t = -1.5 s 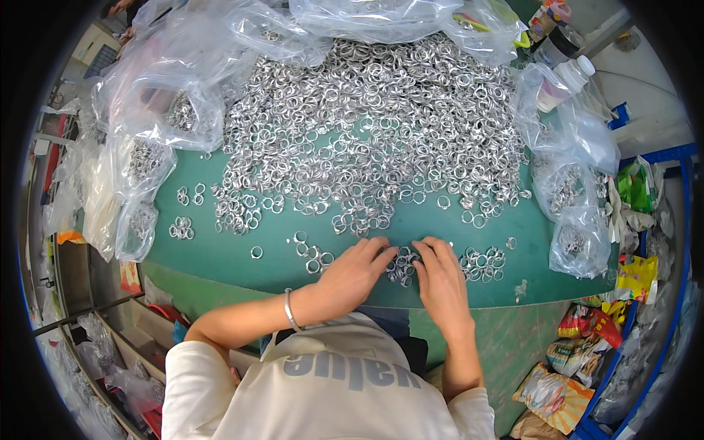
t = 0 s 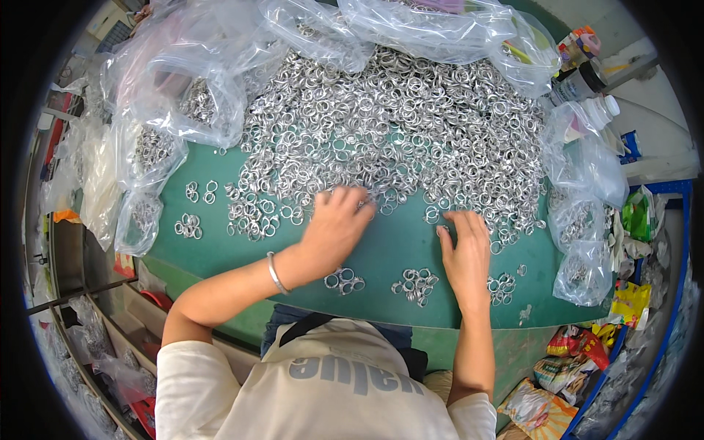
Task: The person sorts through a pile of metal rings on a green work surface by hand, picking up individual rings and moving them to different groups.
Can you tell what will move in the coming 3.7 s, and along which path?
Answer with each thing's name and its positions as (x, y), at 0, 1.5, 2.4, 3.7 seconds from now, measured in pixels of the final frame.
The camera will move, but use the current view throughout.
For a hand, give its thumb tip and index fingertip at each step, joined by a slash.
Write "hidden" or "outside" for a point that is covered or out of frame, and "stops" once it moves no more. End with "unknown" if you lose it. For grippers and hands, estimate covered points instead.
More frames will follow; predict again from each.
left hand: (354, 224)/(370, 207) (409, 215)/(428, 199) (431, 237)/(439, 223) (427, 196)/(444, 179)
right hand: (442, 228)/(446, 219) (447, 223)/(445, 214) (445, 237)/(449, 221) (469, 227)/(471, 218)

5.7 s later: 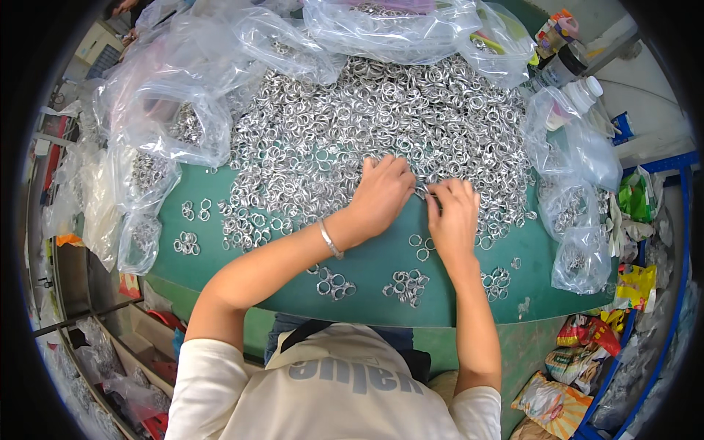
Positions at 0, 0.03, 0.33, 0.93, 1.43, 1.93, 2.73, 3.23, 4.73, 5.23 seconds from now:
silver metal ring: (425, 190) (429, 194) (436, 208) (448, 230) (450, 238) (454, 205) hidden hidden hidden hidden
silver metal ring: hidden hidden (422, 186) (438, 228) (429, 239) (407, 229) (490, 266) hidden hidden hidden
silver metal ring: hidden hidden hidden hidden hidden hidden hidden hidden (429, 194) (451, 195)
left hand: (407, 190)/(410, 184) (406, 191)/(410, 185) (413, 196)/(425, 187) (433, 232)/(435, 232) (439, 249)/(446, 231) (413, 230)/(420, 220) (475, 264)/(494, 259) (457, 268)/(485, 256) (387, 183)/(393, 176) (404, 175)/(403, 167)
right hand: (429, 197)/(432, 191) (431, 198)/(434, 193) (434, 211)/(433, 209) (456, 233)/(445, 233) (448, 247)/(448, 241) (457, 211)/(458, 207) (498, 270)/(500, 266) (481, 259)/(481, 248) (433, 200)/(436, 197) (452, 200)/(453, 196)

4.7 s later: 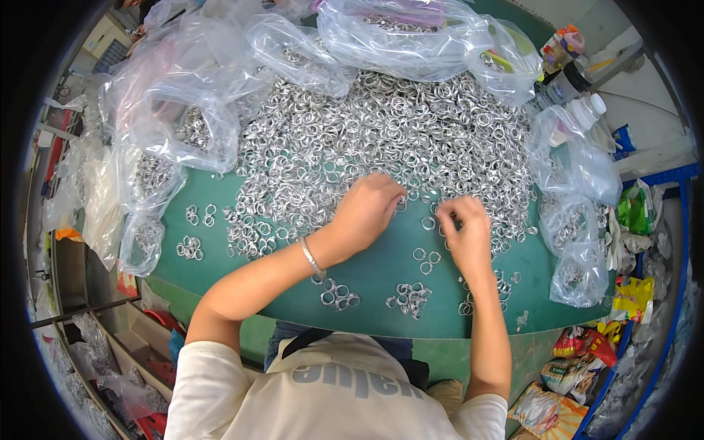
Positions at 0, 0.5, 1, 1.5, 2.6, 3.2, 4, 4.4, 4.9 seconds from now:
silver metal ring: (437, 209) (458, 211) (519, 255) (531, 278) (527, 289) (536, 289) (448, 276) (362, 281) (333, 281)
silver metal ring: hidden hidden hidden hidden (411, 228) (337, 238) (317, 263) (319, 259) (309, 266)
left hand: (396, 196)/(402, 190) (412, 189)/(412, 181) (417, 215)/(418, 208) (415, 229)/(427, 212) (407, 237)/(417, 222) (334, 249)/(344, 232) (315, 270)/(319, 255) (317, 267)/(322, 253) (308, 275)/(312, 260)
right hand: (440, 215)/(443, 212) (458, 215)/(459, 211) (523, 254)/(524, 253) (537, 279)/(538, 277) (530, 290)/(535, 287) (532, 292)/(539, 282) (448, 283)/(446, 267) (367, 289)/(359, 273) (335, 291)/(330, 273)

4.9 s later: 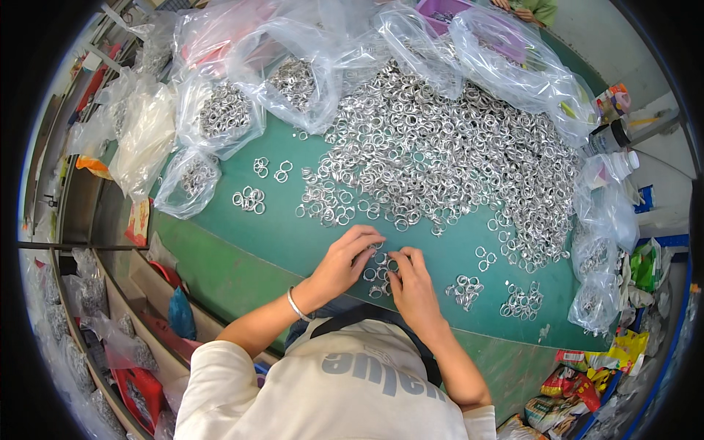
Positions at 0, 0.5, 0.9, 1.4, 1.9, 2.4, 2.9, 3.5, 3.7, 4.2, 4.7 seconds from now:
silver metal ring: (376, 244) (364, 244) (342, 252) (320, 243) (308, 244) (295, 238) (296, 236) (312, 240) (313, 240) (299, 238) (304, 242)
left hand: (371, 253)/(382, 239) (360, 252)/(367, 236) (340, 263)/(339, 243) (324, 254)/(322, 232) (310, 256)/(308, 234) (302, 252)/(294, 226) (302, 246)/(295, 229) (315, 246)/(315, 233) (311, 242)/(314, 230) (308, 235)/(316, 234) (315, 237)/(320, 226)
right hand: (391, 275)/(392, 256) (377, 292)/(384, 253) (390, 265)/(395, 238) (350, 263)/(347, 245) (322, 253)/(320, 236) (321, 254)/(319, 235) (327, 228)/(324, 213) (319, 239)/(319, 234) (326, 201)/(325, 190) (365, 195)/(368, 194) (404, 192)/(407, 184)

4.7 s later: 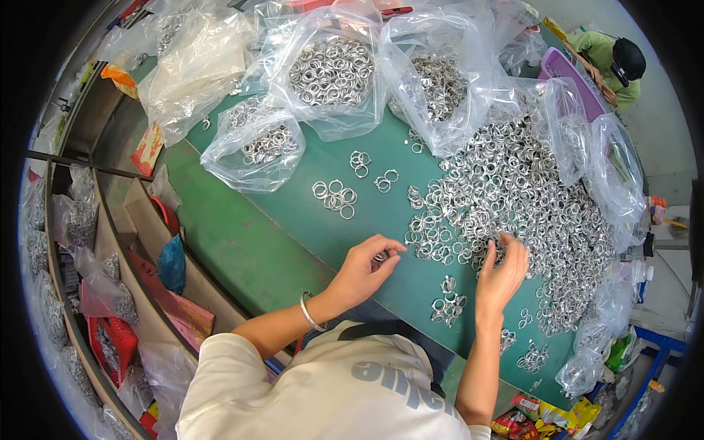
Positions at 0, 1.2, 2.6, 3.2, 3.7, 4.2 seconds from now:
silver metal ring: hidden hidden hidden hidden (456, 232) (485, 241)
left hand: (395, 258)/(403, 248) (400, 244)/(401, 236) (407, 220)/(404, 210) (411, 224)/(407, 222) (415, 222)/(411, 221) (415, 223)/(413, 216)
right hand: (491, 243)/(496, 238) (467, 250)/(472, 246) (476, 240)/(475, 228) (447, 235)/(451, 229) (455, 237)/(458, 231) (497, 241)/(489, 232)

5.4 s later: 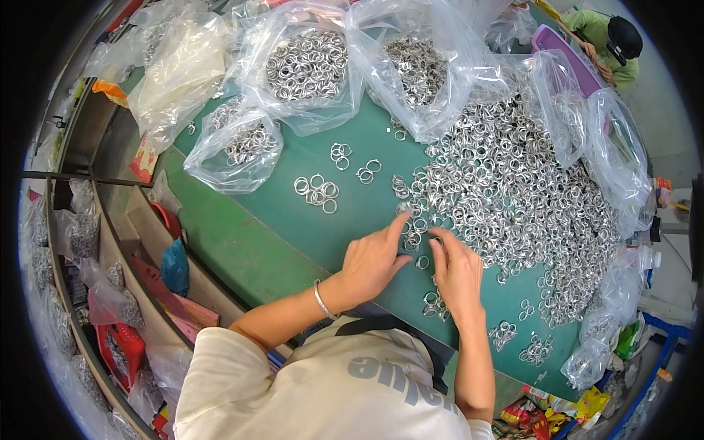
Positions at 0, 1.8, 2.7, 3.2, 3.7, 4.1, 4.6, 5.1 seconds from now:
small bunch of silver rings: hidden (397, 193) (411, 201) (420, 200) (390, 196) (405, 199) (421, 197) (426, 221)
left hand: (408, 258)/(408, 210) (394, 199)/(393, 186) (411, 206)/(415, 196) (420, 202)/(415, 197) (399, 179)/(410, 179) (410, 203)/(412, 193) (430, 199)/(426, 195) (446, 233)/(449, 220)
right hand: (431, 245)/(434, 231) (458, 215)/(470, 205) (433, 212)/(433, 204) (433, 218)/(433, 217) (433, 214)/(435, 214) (460, 216)/(464, 215) (463, 227)/(462, 214) (466, 232)/(461, 218)

